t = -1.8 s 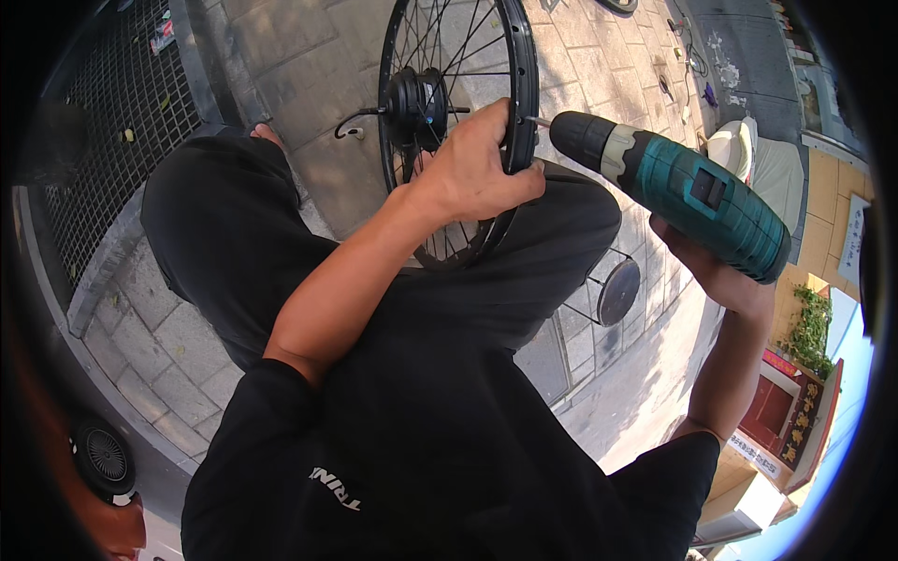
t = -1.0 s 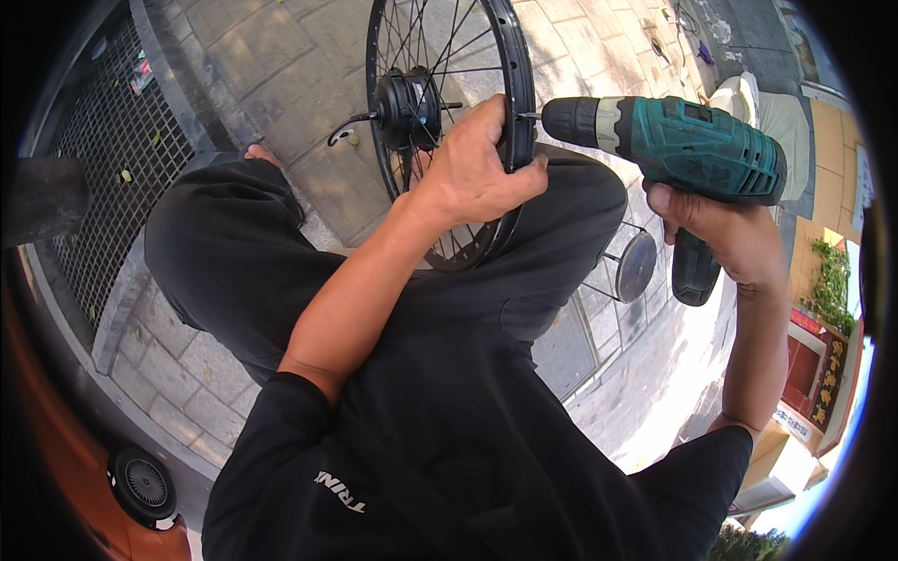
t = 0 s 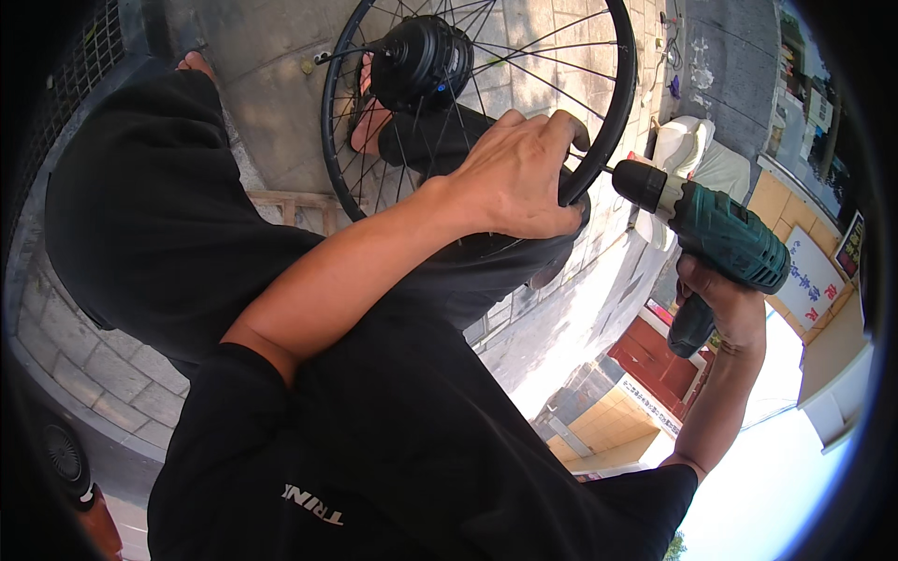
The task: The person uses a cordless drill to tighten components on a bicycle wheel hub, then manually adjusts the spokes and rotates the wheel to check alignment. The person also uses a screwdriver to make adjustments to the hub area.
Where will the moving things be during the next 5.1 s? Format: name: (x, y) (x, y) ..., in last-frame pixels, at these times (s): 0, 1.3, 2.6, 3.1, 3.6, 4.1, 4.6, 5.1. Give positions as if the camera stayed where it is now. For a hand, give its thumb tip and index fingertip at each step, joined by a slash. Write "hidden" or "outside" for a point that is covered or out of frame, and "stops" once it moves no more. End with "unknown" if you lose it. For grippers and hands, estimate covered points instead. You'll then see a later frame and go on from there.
black bicycle wheel with hub motor: (432, 70) (428, 74) (443, 77) (449, 84) (450, 90) (451, 94) (450, 94) (430, 70)
teal cordless drill: (713, 231) (703, 219) (703, 225) (686, 239) (662, 253) (656, 253) (656, 253) (689, 241)
left hand: (576, 207)/(571, 140) (552, 214)/(537, 174) (570, 222)/(550, 190) (560, 230)/(548, 203) (554, 234)/(542, 209) (553, 239)/(540, 214) (552, 238)/(541, 213) (542, 159)/(528, 129)
right hand: (683, 269)/(687, 241) (672, 248)/(677, 228) (678, 250)/(680, 234) (662, 264)/(664, 248) (636, 272)/(638, 252) (634, 273)/(633, 255) (634, 274)/(634, 255) (648, 269)/(661, 237)

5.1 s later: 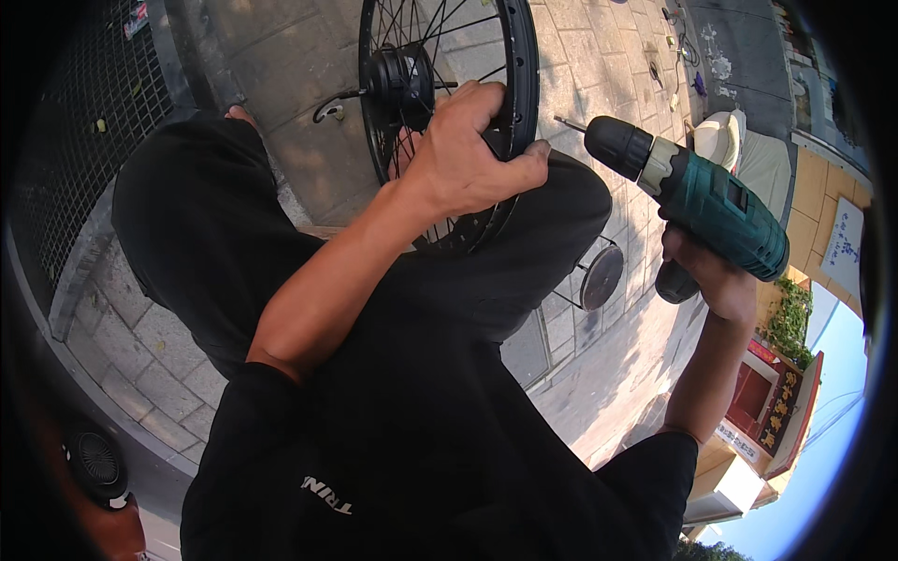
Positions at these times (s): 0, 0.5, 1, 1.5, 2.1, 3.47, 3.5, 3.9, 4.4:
black bicycle wheel with hub motor: (413, 90) (404, 80) (391, 74) (407, 80) stops
teal cordless drill: (704, 199) (663, 179) (677, 141) (726, 153) (745, 182) (744, 171) (744, 171) (744, 173) (727, 155)
left hand: (531, 149)/(512, 124) (521, 134)/(499, 106) (524, 128)/(498, 103) (569, 150)/(538, 95) (581, 157)/(553, 91) (580, 156)/(551, 91) (580, 155)/(551, 91) (580, 158)/(551, 91) (559, 184)/(532, 125)
right hand: (668, 241)/(675, 204) (632, 220)/(638, 193) (691, 184)/(699, 104) (721, 194)/(719, 153) (729, 212)/(722, 191) (724, 203)/(715, 180) (723, 202)/(715, 178) (722, 205)/(719, 182) (715, 183)/(712, 157)

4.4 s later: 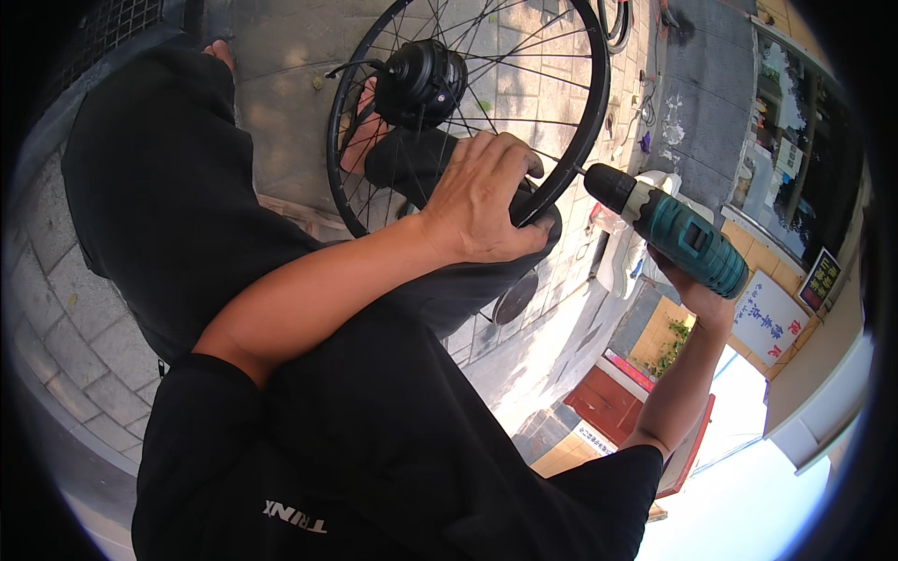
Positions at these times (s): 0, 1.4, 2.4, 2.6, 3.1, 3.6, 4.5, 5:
black bicycle wheel with hub motor: (429, 87) (445, 104) (427, 96) stops
teal cordless drill: (676, 233) (621, 284) (648, 273) (648, 279) (648, 277) (652, 275) (646, 276) (642, 267)
left hand: (536, 221)/(534, 167) (535, 201)/(539, 151) (550, 210)/(534, 149) (553, 214)/(539, 154) (555, 215)/(542, 156) (553, 216)/(542, 158) (553, 217)/(543, 158) (528, 215)/(532, 157)
right hand: (659, 250)/(665, 232) (643, 270)/(656, 238) (656, 267)/(667, 239) (653, 274)/(664, 247) (656, 272)/(663, 248) (655, 272)/(664, 249) (657, 270)/(662, 246) (665, 252)/(664, 224)

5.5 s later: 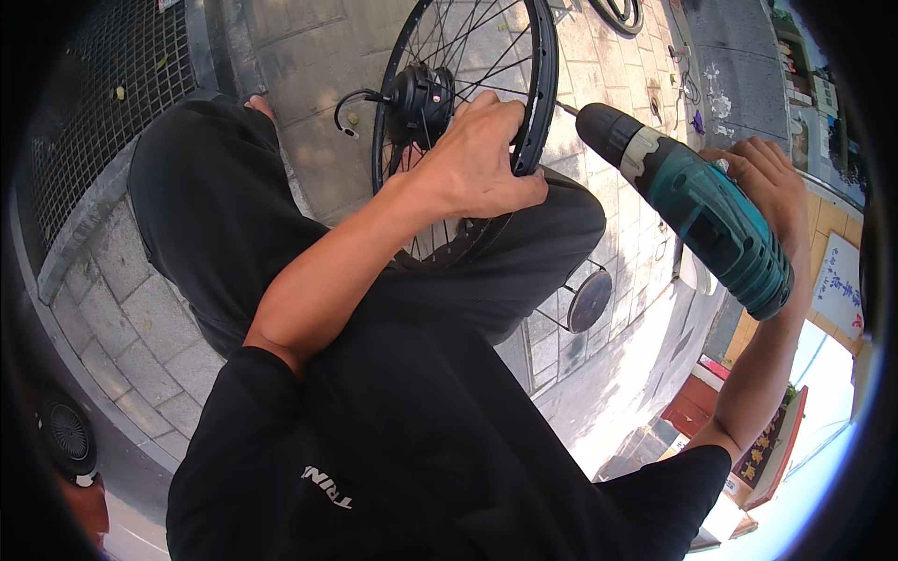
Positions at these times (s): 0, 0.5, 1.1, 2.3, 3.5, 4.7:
black bicycle wheel with hub motor: (429, 105) (430, 92) (430, 91) (448, 101) stops
teal cordless drill: (695, 208) (652, 223) (654, 212) (703, 250) (703, 243) (721, 206)
left hand: (533, 175)/(522, 141) (536, 154)/(518, 111) (536, 156)/(522, 111) (596, 183)/(578, 126) (597, 184)/(578, 125) (583, 193)/(553, 133)
right hand: (703, 202)/(712, 155) (650, 233)/(670, 214) (665, 216)/(676, 176) (675, 274)/(682, 254) (677, 266)/(682, 251) (691, 228)/(695, 200)

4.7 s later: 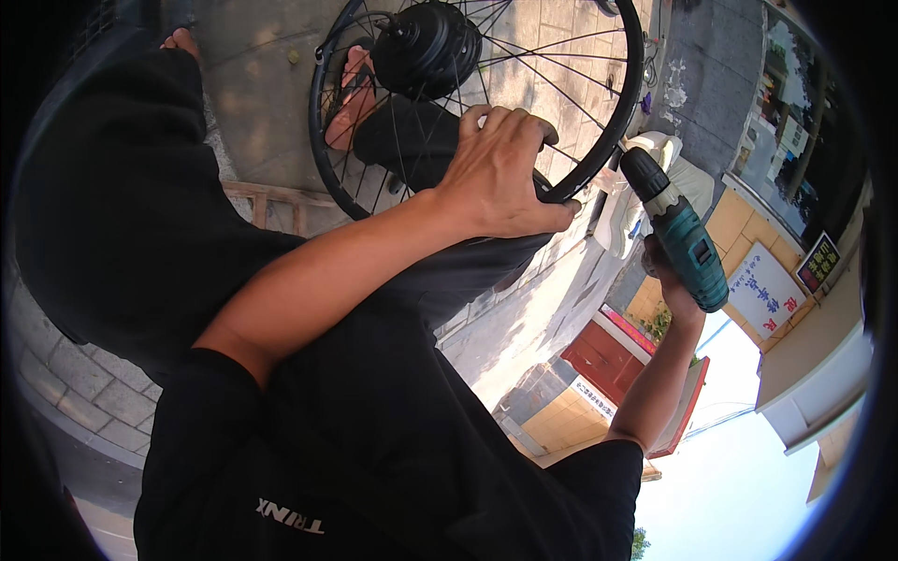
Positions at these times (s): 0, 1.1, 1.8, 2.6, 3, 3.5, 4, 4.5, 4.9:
black bicycle wheel with hub motor: (435, 59) (445, 58) (436, 53) (438, 49) (460, 34) outside outside outside outside
teal cordless drill: (681, 238) (694, 220) (689, 216) (689, 211) (581, 212) (446, 174) hidden hidden hidden
left hand: (564, 208)/(546, 135) (564, 220)/(565, 126) (555, 207)/(559, 121) (527, 176)/(544, 106) (467, 67)/(482, 17) outside outside outside outside
right hand: (646, 247)/(658, 225) (663, 224)/(665, 206) (659, 222)/(664, 204) (657, 220)/(661, 218) (562, 221)/(567, 210) (418, 141)/(423, 136) (386, 120)/(390, 116) outside outside

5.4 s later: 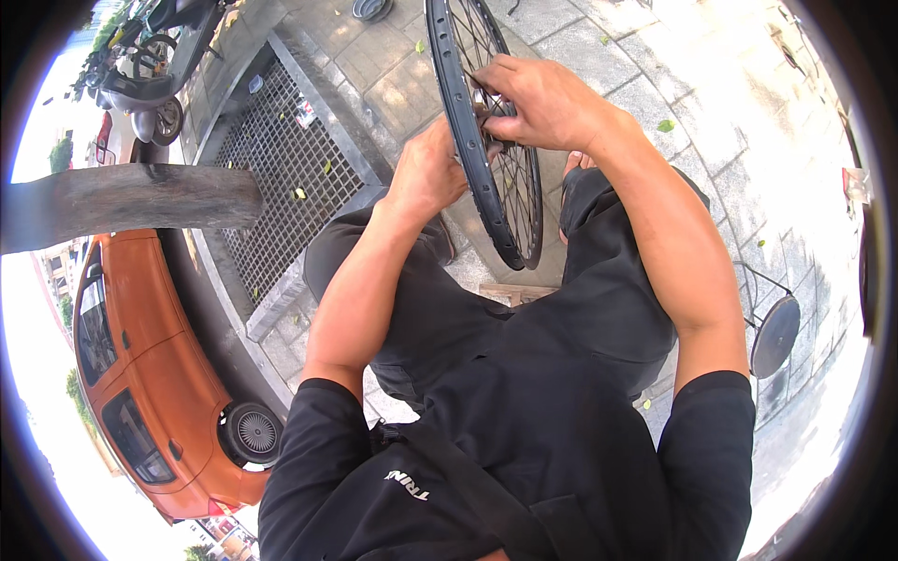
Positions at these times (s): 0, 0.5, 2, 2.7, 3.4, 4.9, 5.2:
black bicycle wheel with hub motor: (490, 126) (502, 148) (500, 136) (484, 126) (484, 148) (473, 162) (475, 168)
left hand: (496, 152)/(482, 112) (502, 167)/(497, 125) (478, 140)/(481, 110) (498, 158)/(521, 180) (453, 138)/(474, 153) (461, 192)/(447, 127) (464, 182)/(457, 151)
right hand: (496, 116)/(482, 82) (506, 135)/(509, 104) (466, 188)/(476, 222) (498, 135)/(501, 170) (488, 117)/(489, 132) (473, 140)/(482, 121) (479, 147)/(492, 132)

